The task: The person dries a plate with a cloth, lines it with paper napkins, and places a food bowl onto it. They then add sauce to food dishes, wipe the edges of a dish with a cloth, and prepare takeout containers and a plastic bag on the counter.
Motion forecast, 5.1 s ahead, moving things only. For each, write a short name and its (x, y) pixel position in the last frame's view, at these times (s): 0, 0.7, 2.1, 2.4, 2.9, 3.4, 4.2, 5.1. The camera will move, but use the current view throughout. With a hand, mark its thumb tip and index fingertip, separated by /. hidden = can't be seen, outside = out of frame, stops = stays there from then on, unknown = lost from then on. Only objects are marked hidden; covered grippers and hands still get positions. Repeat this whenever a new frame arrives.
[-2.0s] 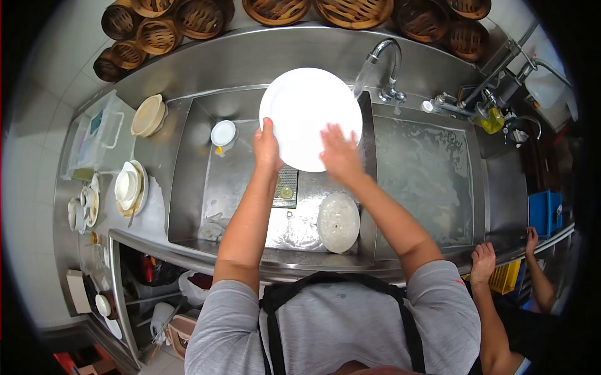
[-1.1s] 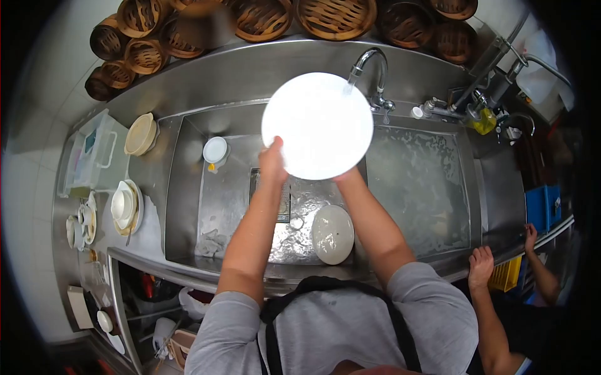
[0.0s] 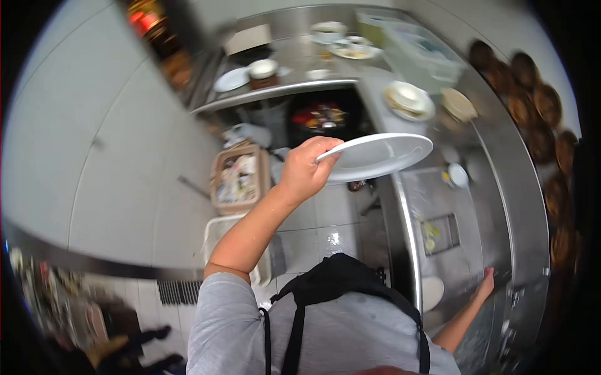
large white round plate: (374, 157) (179, 337) (136, 374) (112, 353) (80, 309) (70, 300) (56, 263) (54, 237)
left hand: (336, 155)/(340, 146) (177, 352)/(174, 350) outside (112, 360)/(113, 360) (80, 316)/(80, 316) (70, 308)/(70, 308) (53, 269)/(54, 269) (51, 242)/(51, 241)
right hand: (492, 268)/(489, 268) (271, 214)/(270, 211) (104, 321)/(103, 320) (93, 304)/(93, 302) (88, 278)/(90, 275) (70, 278)/(71, 277) (59, 257)/(60, 257) (55, 232)/(57, 232)

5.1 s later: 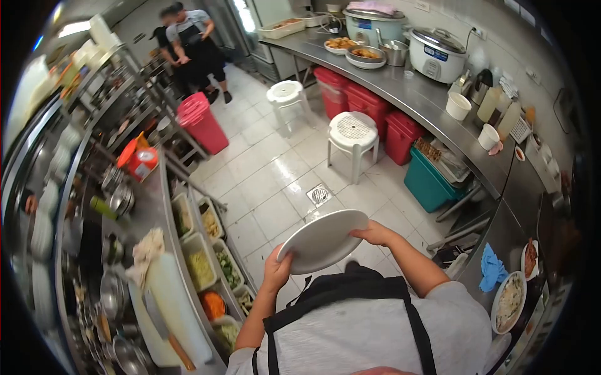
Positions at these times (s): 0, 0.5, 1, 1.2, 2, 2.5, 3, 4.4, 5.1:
large white round plate: (322, 241) (277, 138) (256, 95) (260, 86) (254, 56) (286, 37) (308, 26) (292, 22) (300, 26)
pink cloth: (374, 7) (374, 7) (374, 7) (374, 7) (374, 7) (370, 9) (367, 4) (316, 21) (322, 21)
left hand: (291, 253)/(291, 244) (254, 150)/(254, 149) (239, 98)/(241, 100) (243, 85)/(244, 86) (242, 57)/(243, 59) (271, 39)/(276, 40) (297, 29)/(302, 30) (281, 23)/(282, 25) (286, 26)/(289, 29)
right hand: (350, 232)/(346, 229) (297, 128)/(297, 131) (272, 90)/(272, 93) (274, 84)/(274, 86) (280, 34)/(285, 35) outside/(374, 1) outside (301, 15)/(306, 13) (308, 9)/(314, 9)

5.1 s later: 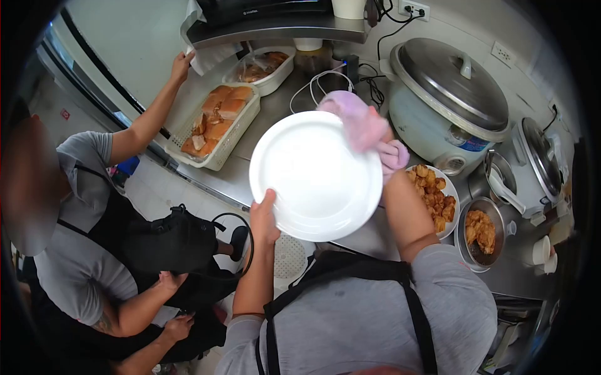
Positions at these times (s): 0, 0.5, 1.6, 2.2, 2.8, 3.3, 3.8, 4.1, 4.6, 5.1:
large white round plate: (316, 175) (325, 164) (288, 150) (308, 153) (298, 111) (279, 155) (267, 261) (227, 322) (186, 369) (175, 372)
pink cloth: (362, 127) (366, 112) (317, 108) (326, 94) (319, 168) (450, 31) (464, 61) (462, 165) hidden hidden
left hand: (272, 191)/(274, 185) (282, 179)/(281, 172) (252, 157)/(247, 151) (270, 156)/(270, 146) (259, 137)/(258, 132) (249, 179)/(246, 174) (242, 277)/(242, 271) (215, 337)/(214, 332) outside outside
right hand: (343, 112)/(352, 101) (339, 134)/(331, 131) (319, 104)/(318, 87) (314, 117)/(312, 103) (327, 139)/(321, 136) (489, 5)/outside (499, 66)/(494, 65) (530, 140)/(529, 100) (161, 373)/(150, 365) (137, 335)/(139, 333)

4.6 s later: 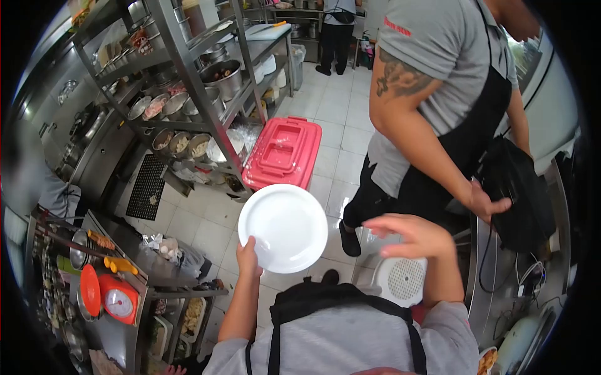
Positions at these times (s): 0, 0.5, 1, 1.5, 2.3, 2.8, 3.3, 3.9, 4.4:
large white round plate: (283, 228) (256, 205) (255, 154) (272, 123) (310, 67) (278, 39) (264, 27) (282, 24) (287, 23)
left hand: (252, 237)/(252, 232) (234, 220)/(229, 220) (233, 164)/(230, 165) (253, 124)/(247, 127) (297, 64)/(293, 67) (273, 39)/(268, 43) (266, 25)/(263, 29) (295, 21)/(290, 25) (300, 20)/(296, 24)
right hand: (383, 257)/(370, 225) (292, 141)/(292, 142) (353, 156)/(356, 157) (374, 171)/(375, 173) (368, 103)/(370, 105) (330, 45)/(331, 46) outside outside outside

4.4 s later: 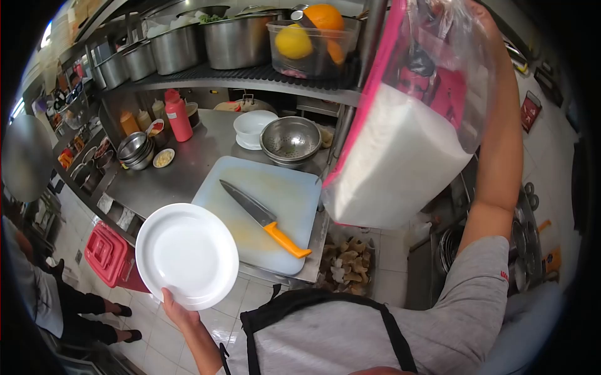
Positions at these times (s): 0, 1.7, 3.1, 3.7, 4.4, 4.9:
large white round plate: (187, 256) (197, 259) (81, 314) (66, 291) (50, 254) (46, 250)
pink plastic bag of napkins: (408, 122) (381, 130) hidden hidden hidden hidden
white paper napkin: hidden hidden (76, 315) (57, 289) (50, 257) (46, 251)
left hand: (163, 287)/(167, 278) (170, 287)/(173, 278) (81, 334)/(83, 331) (63, 305)/(65, 304) (45, 264)/(47, 262) (41, 258)/(43, 259)

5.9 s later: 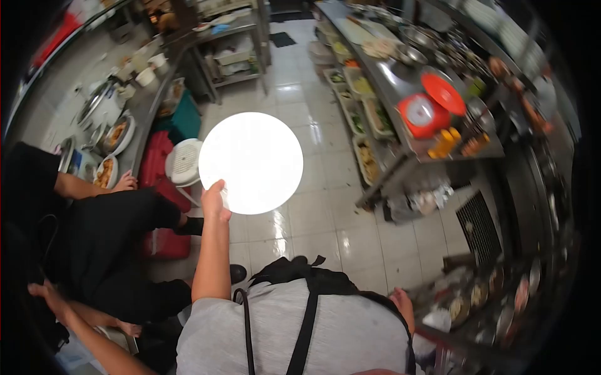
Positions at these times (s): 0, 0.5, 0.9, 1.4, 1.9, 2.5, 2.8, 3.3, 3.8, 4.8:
large white round plate: (251, 163) (204, 132) (199, 117) (191, 91) (203, 61) (193, 52) (189, 45) (200, 39) stops
white paper napkin: (252, 167) (206, 135) (201, 119) (192, 93) (204, 61) (194, 52) (190, 46) (199, 39) (201, 36) hidden
blue cloth: hidden (219, 29) (219, 29) (219, 29) (219, 29) (219, 29) (220, 29) (248, 24) stops
large white bowl of soupy food: hidden (223, 20) (223, 20) (223, 20) (223, 20) (223, 20) (223, 20) (223, 20) (224, 21) (200, 33)
left hand: (222, 181)/(220, 174) (187, 151)/(183, 151) (191, 132)/(186, 137) (186, 98)/(182, 104) (197, 64)/(195, 69) (188, 53)/(186, 58) (182, 47)/(181, 51) (191, 41)/(190, 44) stops
right hand: (392, 299)/(396, 289) (353, 183)/(354, 175) (311, 90)/(308, 86) (315, 106)/(320, 106) (308, 77)/(312, 80) (220, 25)/(219, 23) (220, 30)/(217, 28) (231, 19)/(235, 19) (230, 22)/(230, 23) (210, 27)/(210, 29)

